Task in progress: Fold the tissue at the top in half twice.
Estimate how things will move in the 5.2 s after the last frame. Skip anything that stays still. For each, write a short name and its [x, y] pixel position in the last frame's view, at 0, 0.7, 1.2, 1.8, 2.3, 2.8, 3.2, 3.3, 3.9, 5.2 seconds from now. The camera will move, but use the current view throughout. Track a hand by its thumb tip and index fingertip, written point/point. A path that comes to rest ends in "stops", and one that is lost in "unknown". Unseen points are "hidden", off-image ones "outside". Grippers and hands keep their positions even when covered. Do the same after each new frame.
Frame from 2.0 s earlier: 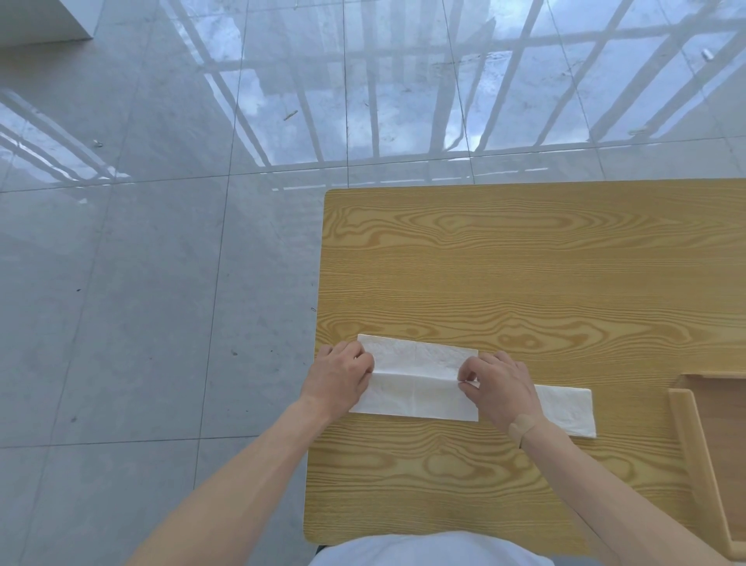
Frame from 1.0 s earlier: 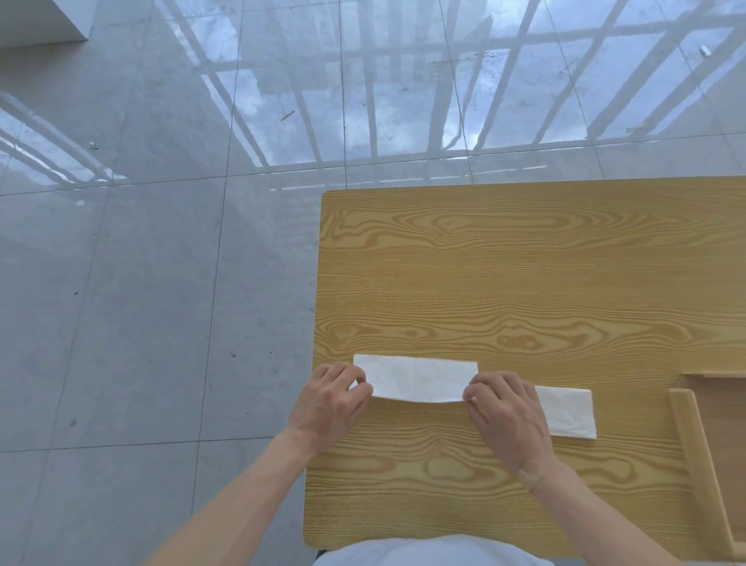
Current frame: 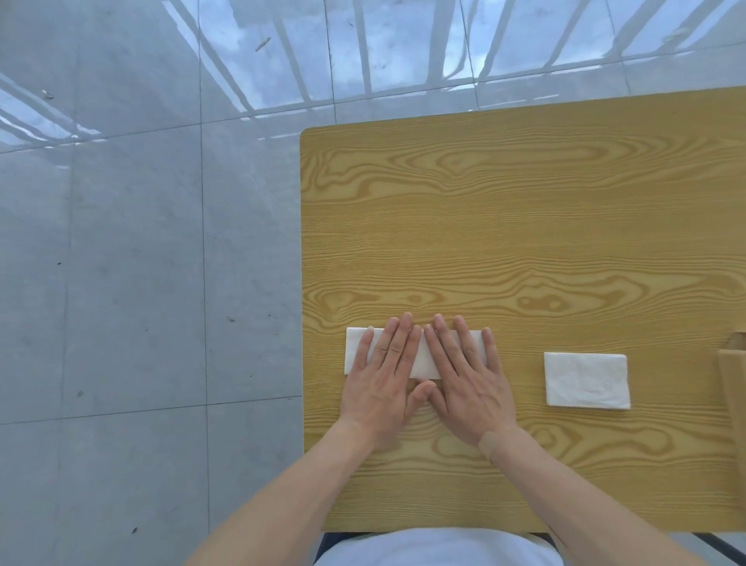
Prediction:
white paper tissue: [420, 352] [418, 353] [419, 353] [418, 344] [454, 346] [436, 346] [434, 345] [435, 346] [442, 356] [606, 418]
left hand: [426, 378]/[406, 329] [372, 361]/[356, 318] [367, 352]/[360, 336] [385, 337]/[375, 329] [465, 344]/[448, 334] [412, 337]/[405, 317] [408, 338]/[405, 317] [408, 340]/[407, 319] [413, 355]/[409, 349] [570, 427]/[570, 427]
right hand: [423, 377]/[437, 329] [458, 389]/[483, 340] [476, 434]/[494, 384] [476, 435]/[493, 384] [476, 434]/[494, 382] [481, 401]/[496, 363] [449, 355]/[461, 317] [449, 354]/[459, 325] [468, 364]/[468, 357] [644, 413]/[646, 412]

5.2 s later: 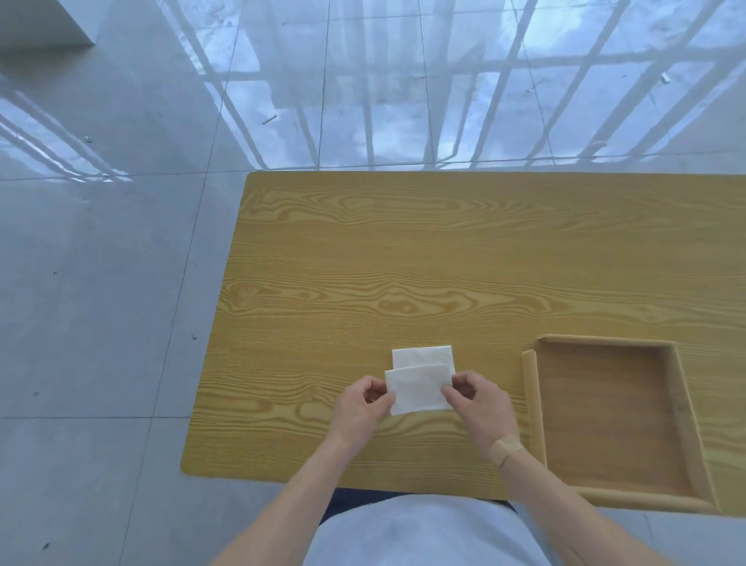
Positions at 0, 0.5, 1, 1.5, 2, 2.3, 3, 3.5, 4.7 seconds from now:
white paper tissue: [418, 389] [425, 375] [424, 369] [424, 367] [424, 367] [422, 369] [425, 375] [430, 391] [420, 401]
folded white paper tissue: [423, 357] [423, 357] hidden hidden hidden hidden [425, 357] [430, 395] hidden
left hand: [393, 395]/[392, 395] [397, 380]/[394, 379] [398, 372]/[394, 372] [399, 369]/[394, 371] [399, 364]/[387, 360] [402, 365]/[393, 345] [402, 371]/[402, 355] [401, 397]/[403, 385] [394, 398]/[393, 393]
right hand: [445, 386]/[447, 386] [448, 375]/[452, 371] [447, 366]/[453, 365] [447, 366]/[453, 367] [446, 362]/[458, 350] [438, 371]/[442, 342] [442, 371]/[444, 350] [448, 407]/[449, 392] [443, 406]/[447, 403]

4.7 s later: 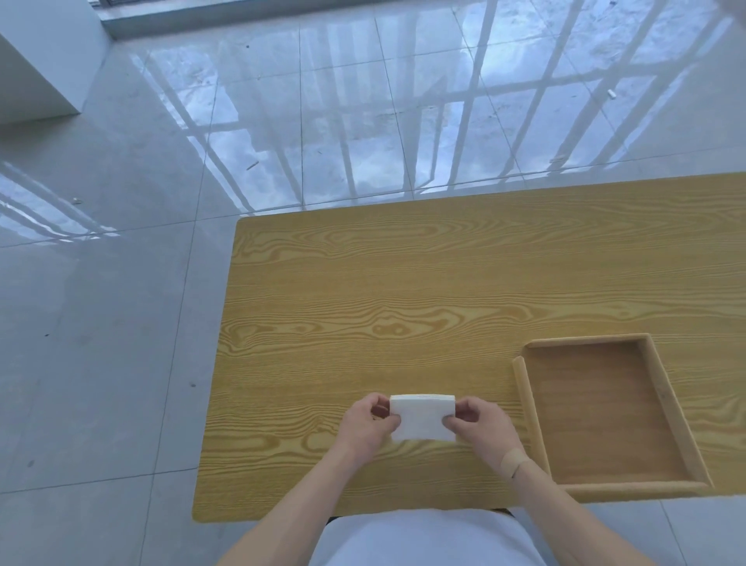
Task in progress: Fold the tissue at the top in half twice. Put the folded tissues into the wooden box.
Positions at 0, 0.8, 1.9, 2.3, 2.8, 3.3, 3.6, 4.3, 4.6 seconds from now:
white paper tissue: [422, 418] [479, 456] [693, 536] [661, 457] [619, 423] [614, 417] [612, 417] [604, 421] [608, 435]
left hand: [397, 419]/[396, 413] [444, 439]/[447, 429] [643, 498]/[646, 494] [613, 434]/[614, 430] [580, 421]/[577, 418] [581, 412]/[578, 408] [598, 440]/[574, 393] [577, 444]/[565, 396] [583, 459]/[566, 410]
right hand: [444, 420]/[447, 417] [509, 471]/[516, 467] [735, 562]/[741, 547] [698, 474]/[703, 463] [646, 421]/[650, 415] [641, 413]/[639, 404] [636, 443]/[625, 388] [643, 454]/[626, 402] [649, 468]/[632, 414]

